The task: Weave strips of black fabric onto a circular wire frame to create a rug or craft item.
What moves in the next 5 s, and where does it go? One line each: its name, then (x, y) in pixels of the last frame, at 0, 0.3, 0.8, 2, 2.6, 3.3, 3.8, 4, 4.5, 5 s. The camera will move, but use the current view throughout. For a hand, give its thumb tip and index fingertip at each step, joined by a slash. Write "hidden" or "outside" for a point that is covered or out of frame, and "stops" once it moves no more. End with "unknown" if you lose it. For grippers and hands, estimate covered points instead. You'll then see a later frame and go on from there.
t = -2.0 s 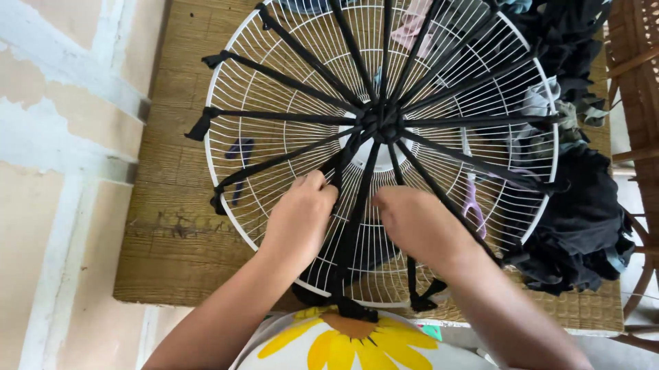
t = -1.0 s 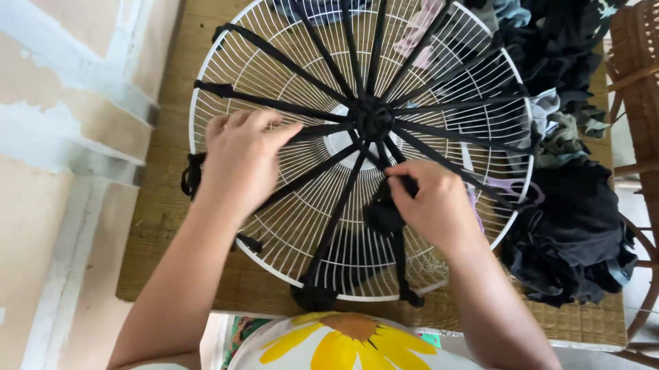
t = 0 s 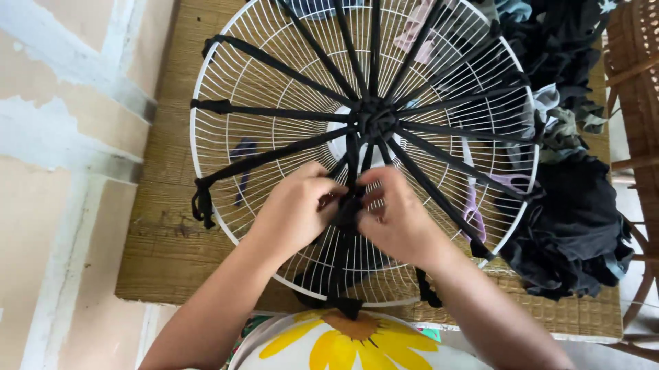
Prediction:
round white wire frame with black fabric spokes: (375, 119) (373, 122) (374, 121) (365, 129) (362, 129) (363, 125) (353, 100) stops
black fabric weaving strip: (350, 206) (354, 202) (343, 207) (377, 210) (379, 199) (353, 197) (381, 186) (364, 182) (381, 186) (376, 190)
left hand: (332, 207)/(348, 186) (340, 202)/(340, 191) (336, 213)/(336, 197) (338, 117)/(329, 123) (365, 127)/(349, 124) (354, 264)/(375, 223) (287, 178)/(306, 161) (339, 196)/(337, 147) (297, 186)/(310, 169) (355, 204)/(339, 169)
right hand: (361, 213)/(363, 185) (364, 233)/(365, 192) (355, 228)/(353, 181) (392, 219)/(385, 218) (391, 210)/(379, 196) (386, 227)/(372, 193) (405, 190)/(394, 169) (383, 186)/(371, 160) (417, 172)/(405, 168) (375, 190)/(376, 172)

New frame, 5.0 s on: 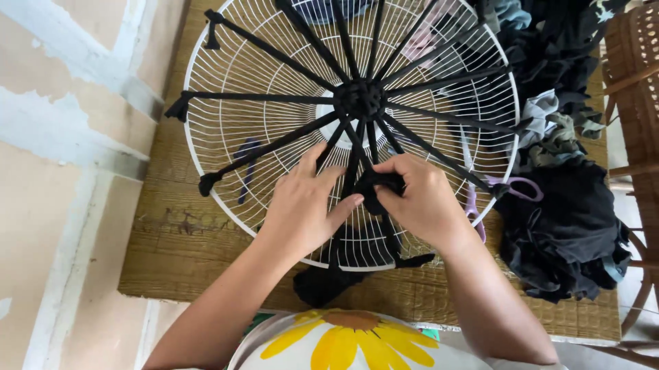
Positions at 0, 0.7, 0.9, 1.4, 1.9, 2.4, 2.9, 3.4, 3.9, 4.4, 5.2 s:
round white wire frame with black fabric spokes: (359, 100) (360, 102) (360, 100) (371, 95) (368, 103) (364, 101) (369, 100) (368, 95) (364, 93) (366, 94) (367, 88)
black fabric weaving strip: (378, 188) (361, 201) (363, 201) (394, 175) (381, 183) (381, 185) (380, 185) (401, 153) (339, 161) (346, 161) (388, 159)
left hand: (357, 201)/(342, 167) (342, 217)/(363, 189) (358, 218)/(366, 186) (340, 138)/(336, 143) (357, 86)/(351, 90) (334, 75)/(326, 86) (338, 104)/(344, 74) (332, 189)/(350, 158) (349, 200)/(345, 175) (339, 203)/(368, 188) (344, 174)/(339, 153)
right hand: (377, 188)/(378, 170) (395, 213)/(382, 181) (384, 200)/(374, 168) (408, 169)/(397, 143) (385, 181)/(374, 144) (384, 178)/(373, 145) (384, 179)/(375, 145) (425, 152)/(415, 125) (366, 216)/(356, 162) (380, 192)/(377, 176) (427, 149)/(422, 135)

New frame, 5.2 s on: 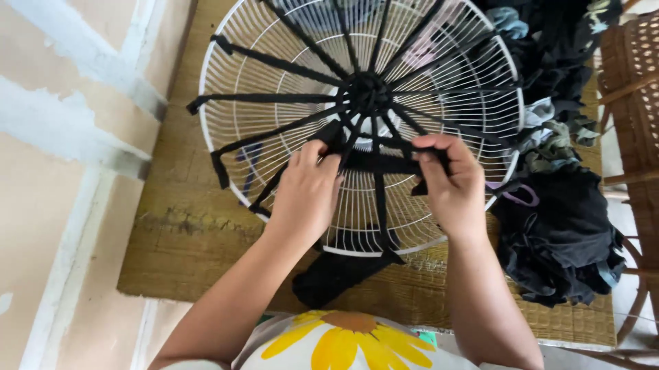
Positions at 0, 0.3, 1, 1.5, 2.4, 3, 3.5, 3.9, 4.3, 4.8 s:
black fabric weaving strip: (386, 163) (372, 181) (402, 164) (358, 196) (391, 172) (372, 188) (379, 182) (464, 179) (386, 178) (430, 178)
left hand: (343, 178)/(337, 157) (359, 190)/(359, 182) (303, 161)/(319, 140) (353, 195)/(357, 181) (269, 161)/(290, 159) (378, 218)/(375, 195) (363, 219)/(377, 208) (362, 192)/(336, 179) (346, 160)/(345, 153) (333, 92)/(331, 96)
right hand: (424, 154)/(418, 140) (364, 203)/(360, 157) (443, 138)/(440, 131) (406, 173)/(400, 157) (414, 166)/(394, 159) (401, 206)/(383, 170) (396, 199)/(376, 182) (484, 151)/(474, 163) (394, 165)/(389, 147) (431, 161)/(423, 155)

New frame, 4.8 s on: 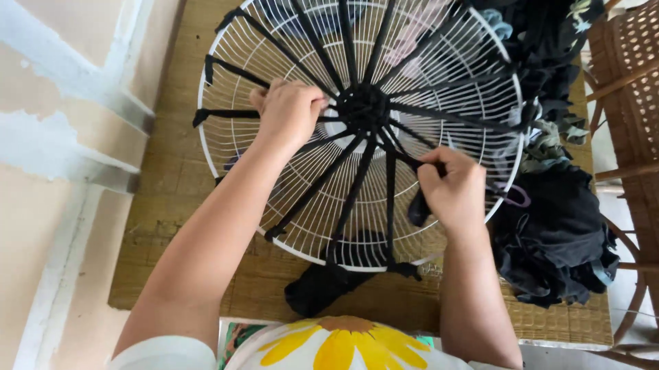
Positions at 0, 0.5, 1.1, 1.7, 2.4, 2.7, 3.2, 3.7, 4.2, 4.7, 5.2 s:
round white wire frame with black fabric spokes: (364, 108) (364, 113) (363, 96) (358, 105) (357, 102) (369, 112) (380, 117) (385, 118) (361, 103) (381, 110) (389, 128)
black fabric weaving strip: (424, 185) (407, 177) (444, 158) (381, 202) (371, 184) (456, 156) (393, 184) (376, 194) (385, 200) (455, 152) (377, 215)
left hand: (326, 101)/(325, 104) (380, 158)/(377, 115) (368, 196)/(325, 203) (370, 233)/(366, 207) (305, 165)/(327, 141) (270, 160)/(301, 115) (377, 221)/(372, 212) (349, 233)/(376, 222) (296, 164)/(318, 151) (299, 172)/(321, 141) (350, 174)/(364, 149)
right hand: (426, 168)/(418, 162) (406, 177)/(398, 153) (454, 139)/(443, 131) (434, 180)/(418, 162) (391, 190)/(385, 172) (457, 162)/(454, 145) (398, 215)/(393, 196) (378, 223)/(373, 190) (395, 195)/(394, 173) (474, 148)/(473, 136) (385, 233)/(381, 223)

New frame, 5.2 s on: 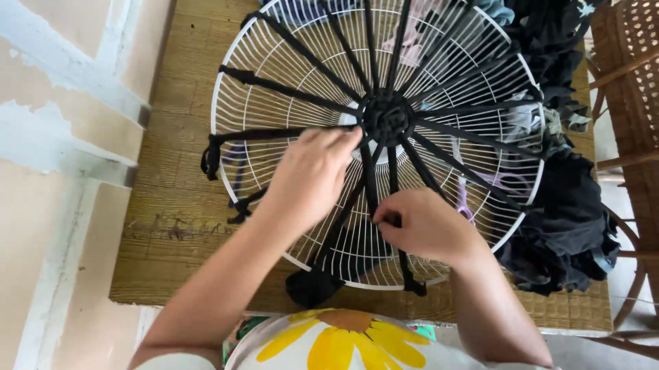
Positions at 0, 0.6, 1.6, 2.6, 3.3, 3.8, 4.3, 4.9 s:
round white wire frame with black fabric spokes: (386, 117) (385, 116) (365, 91) (350, 96) (346, 103) (348, 109) (347, 105) (351, 103)
black fabric weaving strip: (375, 206) (384, 217) (387, 177) (341, 184) (341, 194) (344, 206) (337, 183) (412, 165)
left hand: (347, 165)/(361, 139) (341, 147)/(358, 120) (316, 149)/(309, 153) (334, 175)/(330, 121) (328, 217)/(344, 180) (330, 205)/(331, 195) (342, 202)/(346, 173) (353, 222)/(347, 168)
right hand: (383, 224)/(379, 214) (381, 219)/(378, 215) (399, 179)/(394, 164) (356, 186)/(358, 168) (360, 211)/(348, 170) (357, 200)/(348, 171) (354, 221)/(353, 163) (395, 161)/(395, 153)

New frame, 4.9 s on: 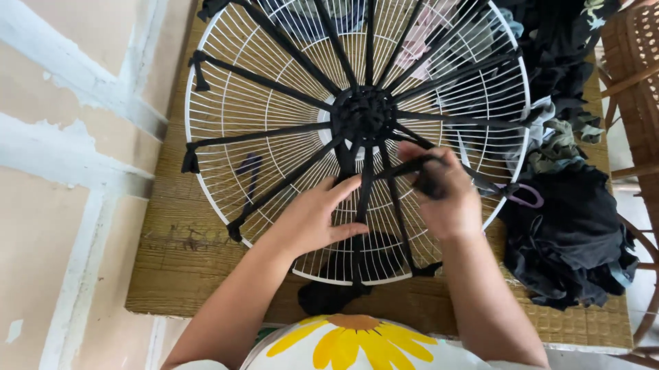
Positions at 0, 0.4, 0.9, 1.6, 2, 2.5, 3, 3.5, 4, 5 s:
round white wire frame with black fabric spokes: (364, 115) (363, 119) (375, 111) (373, 113) (370, 110) (367, 111) (365, 103) (365, 106) (365, 103) (334, 91)
black fabric weaving strip: (424, 175) (397, 190) (406, 155) (359, 207) (340, 182) (385, 182) (373, 177) (414, 152) (342, 188) (383, 173)
left hand: (366, 231)/(359, 178) (334, 211)/(344, 174) (301, 177)/(303, 146) (338, 199)/(345, 191) (342, 194)/(342, 183) (329, 185)/(336, 164) (317, 157)/(331, 131) (345, 172)/(345, 134) (346, 190)/(350, 173) (306, 148)/(309, 137)
right hand: (408, 171)/(407, 163) (390, 191)/(400, 157) (401, 156)/(399, 141) (383, 210)/(357, 175) (371, 192)/(373, 169) (387, 186)/(382, 166) (381, 174)/(378, 157) (412, 157)/(421, 144) (380, 187)/(372, 174) (393, 163)/(383, 153)

